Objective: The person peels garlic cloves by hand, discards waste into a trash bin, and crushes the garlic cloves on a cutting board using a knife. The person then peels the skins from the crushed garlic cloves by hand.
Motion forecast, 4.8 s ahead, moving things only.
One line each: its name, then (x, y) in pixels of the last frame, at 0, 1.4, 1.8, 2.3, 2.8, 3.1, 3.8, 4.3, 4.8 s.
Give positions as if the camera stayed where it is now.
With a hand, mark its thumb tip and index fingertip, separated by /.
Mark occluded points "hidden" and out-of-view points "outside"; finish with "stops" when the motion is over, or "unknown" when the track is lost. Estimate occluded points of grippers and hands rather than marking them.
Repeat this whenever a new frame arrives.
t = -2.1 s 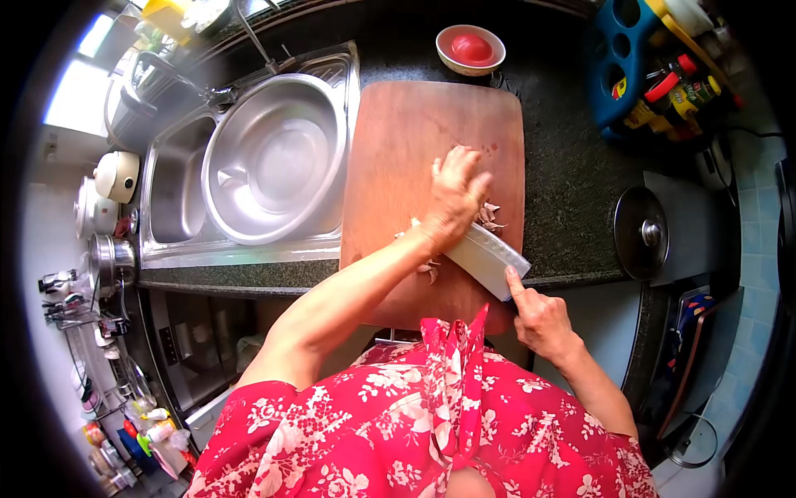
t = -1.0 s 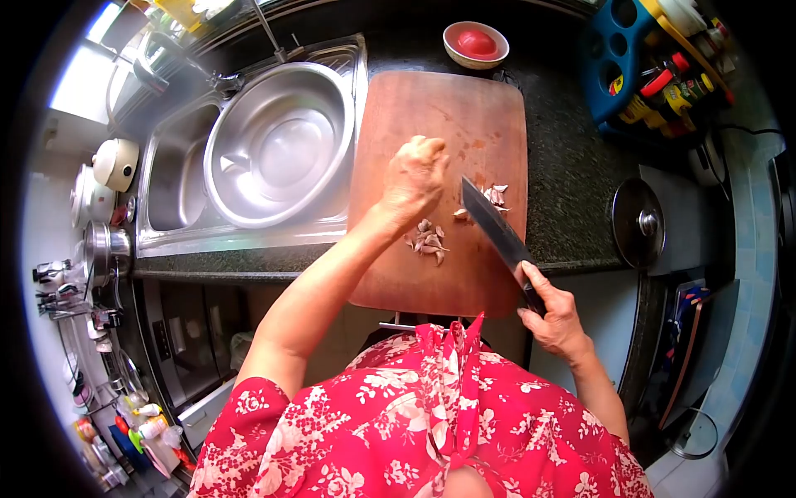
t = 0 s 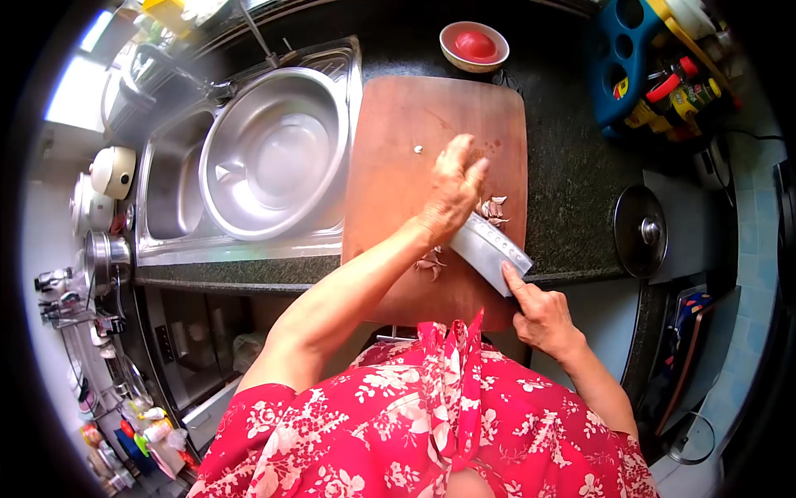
cleaver with black handle: (500, 261) (508, 282) (515, 279) (504, 265) (499, 271) (500, 270) (506, 271) (482, 284) (519, 267)
left hand: (484, 162)/(471, 131) (427, 219)/(433, 208) (435, 223)/(439, 212) (421, 238)/(420, 230) (492, 189)/(488, 152) (504, 198)/(493, 150) (406, 132)/(407, 124) (415, 239)/(414, 227) (443, 222)/(450, 217)
right hand: (525, 311)/(510, 263) (520, 340)/(512, 285) (522, 343)/(520, 286) (521, 332)/(513, 274) (524, 315)/(503, 272) (520, 318)/(502, 271) (525, 335)/(514, 272) (508, 340)/(484, 289) (534, 334)/(521, 276)

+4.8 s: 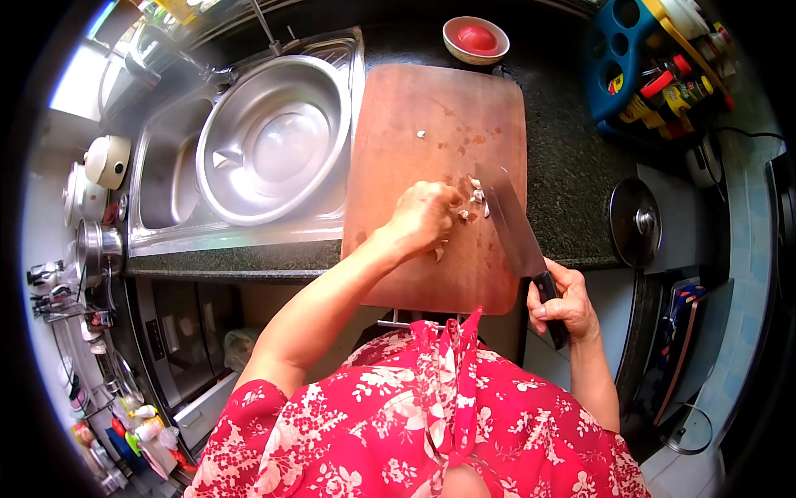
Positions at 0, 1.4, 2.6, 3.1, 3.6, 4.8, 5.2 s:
cleaver with black handle: (522, 249) (511, 253) (511, 255) (496, 260) (496, 261) (539, 258) (498, 277)
left hand: (446, 206)/(452, 201) (419, 167)/(417, 156) (434, 183)/(432, 179) (473, 168)/(474, 146) (488, 179)/(489, 146) (470, 187)/(472, 184) (419, 240)/(421, 225)
right hand: (539, 314)/(523, 258) (536, 319)/(516, 258) (527, 318)/(515, 258) (521, 309)/(501, 265) (515, 311)/(497, 262) (546, 330)/(541, 265) (524, 329)/(507, 279)

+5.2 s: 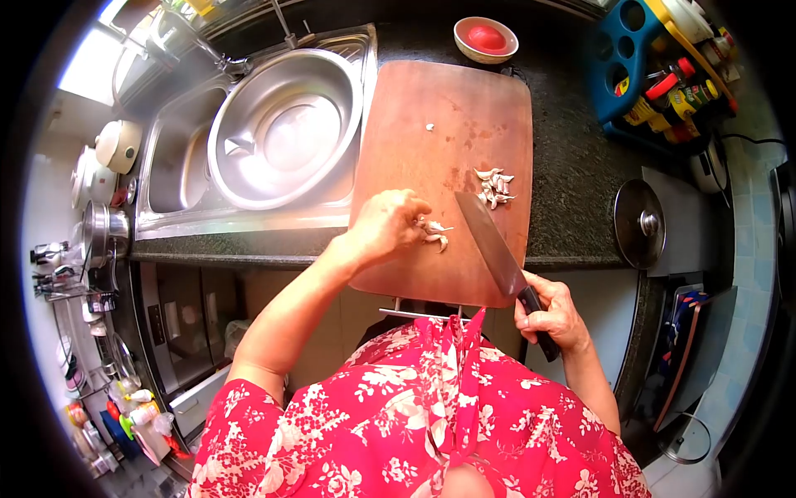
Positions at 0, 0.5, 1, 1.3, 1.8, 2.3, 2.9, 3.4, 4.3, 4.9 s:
cleaver with black handle: (502, 268) (524, 251) (497, 246) (506, 247) (506, 239) (519, 238) (512, 239) (496, 261) (500, 269) (497, 279)
garlic clove: (434, 227) (467, 215) hidden hidden hidden (465, 197) stops
left hand: (426, 228)/(428, 214) (453, 221)/(456, 211) (465, 152)/(466, 132) (497, 173)/(495, 136) (493, 162)/(492, 126) (409, 178)/(404, 162) (447, 231)/(440, 226) (419, 197)/(414, 191) (497, 203)/(502, 170) (408, 226)/(408, 199)
right hand: (526, 319)/(511, 270) (534, 314)/(524, 257) (522, 299)/(507, 252) (524, 295)/(506, 246) (524, 290)/(506, 236) (532, 307)/(518, 244) (537, 295)/(511, 248) (521, 320)/(507, 274) (522, 316)/(503, 273) (531, 335)/(507, 289)

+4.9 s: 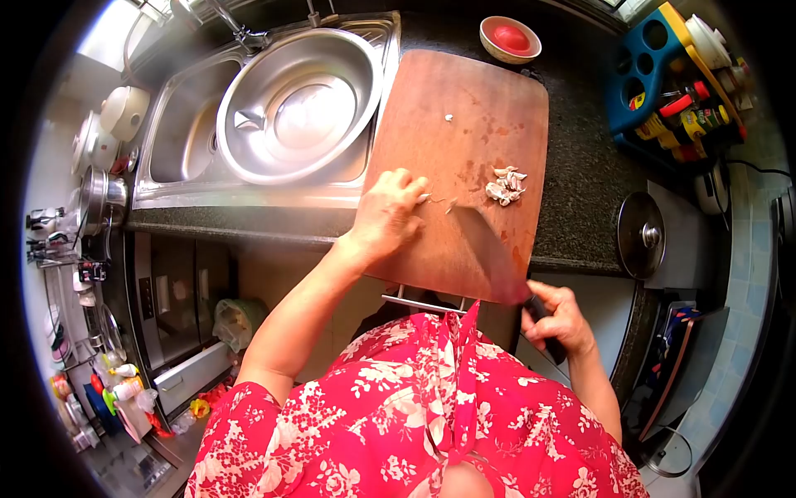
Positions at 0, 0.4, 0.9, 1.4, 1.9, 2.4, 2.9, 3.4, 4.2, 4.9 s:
cleaver with black handle: (504, 274) (533, 247) (528, 256) (526, 253) (512, 256) (509, 242) (507, 260) (479, 237) (469, 243) (459, 248)
left hand: (418, 214)/(421, 186) (449, 197)/(445, 187) (472, 180)/(476, 176) (457, 176)/(456, 174) (508, 186)/(516, 152) (490, 148)/(485, 122) (412, 164)/(407, 156) (415, 168)/(410, 166) (434, 234)/(429, 225) (396, 229)/(395, 226)
right hand: (534, 331)/(513, 285) (556, 308)/(537, 261) (548, 314)/(533, 266) (534, 308)/(534, 254) (523, 303)/(512, 255) (532, 303)/(520, 253) (531, 323)/(513, 267) (497, 306)/(491, 257) (496, 303)/(502, 243) (482, 312)/(478, 253)

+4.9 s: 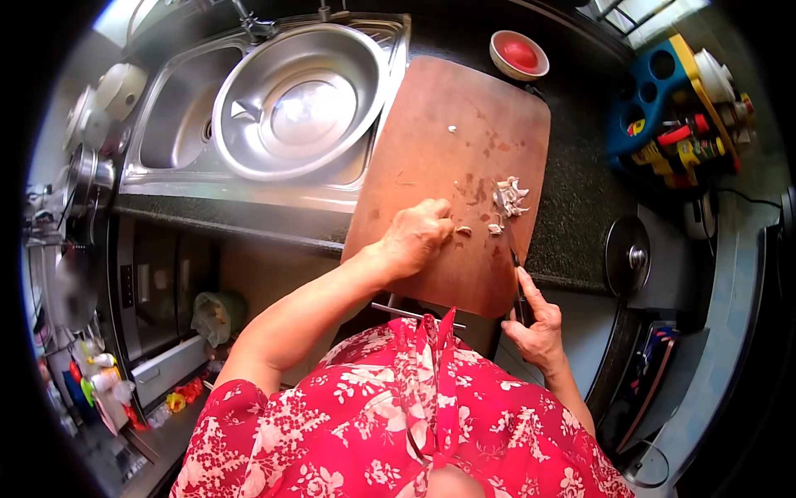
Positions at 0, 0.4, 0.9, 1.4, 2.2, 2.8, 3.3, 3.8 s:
cleaver with black handle: (512, 255) (545, 255) (541, 263) (548, 262) (555, 266) (547, 262) (533, 256) (529, 252)
left hand: (460, 230)/(459, 227) (504, 192)/(507, 182) (553, 210)/(555, 176) (560, 205)/(564, 173) (516, 225)/(508, 215) (501, 188)/(502, 173) (536, 194)/(540, 162) (540, 182)/(537, 147)
right hand: (522, 311)/(528, 261) (557, 310)/(553, 269) (548, 307)/(539, 267) (553, 306)/(547, 262) (553, 327)/(559, 275) (558, 317)/(553, 274) (542, 302)/(528, 256) (537, 302)/(526, 255)

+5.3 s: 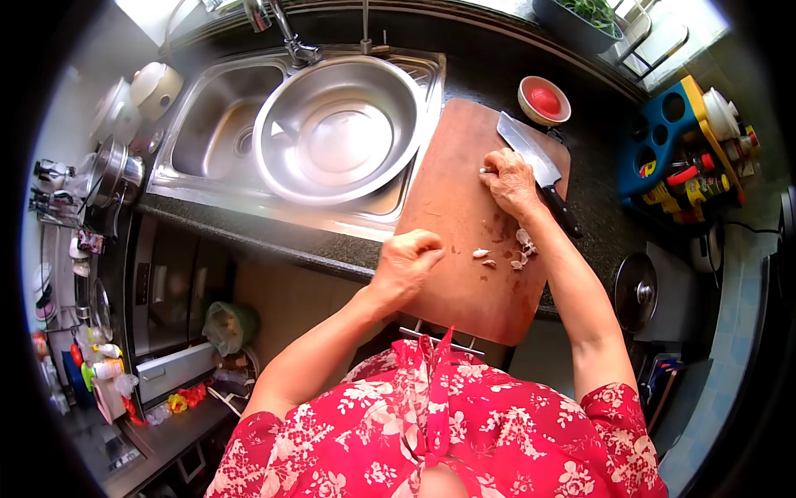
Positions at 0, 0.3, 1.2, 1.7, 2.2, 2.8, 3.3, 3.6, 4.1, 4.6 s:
bits of garlic skin: hidden (364, 273) (346, 277) (330, 270) (316, 276) (312, 289) (300, 310) hidden hidden hidden
left hand: (438, 252)/(439, 254) (366, 270)/(368, 273) (346, 276)/(349, 278) (323, 265)/(328, 265) (307, 270)/(314, 267) (298, 288)/(304, 285) (288, 308)/(296, 309) (245, 342)/(251, 342) (204, 410)/(208, 408) (195, 422)/(199, 422)
right hand: (484, 175)/(489, 169) (490, 181)/(494, 181) (427, 208)/(431, 203) (451, 183)/(452, 191) (388, 204)/(390, 206) (335, 257)/(336, 260) (307, 311)/(307, 310) (259, 334)/(260, 332) (208, 416)/(209, 416) (197, 426)/(199, 428)

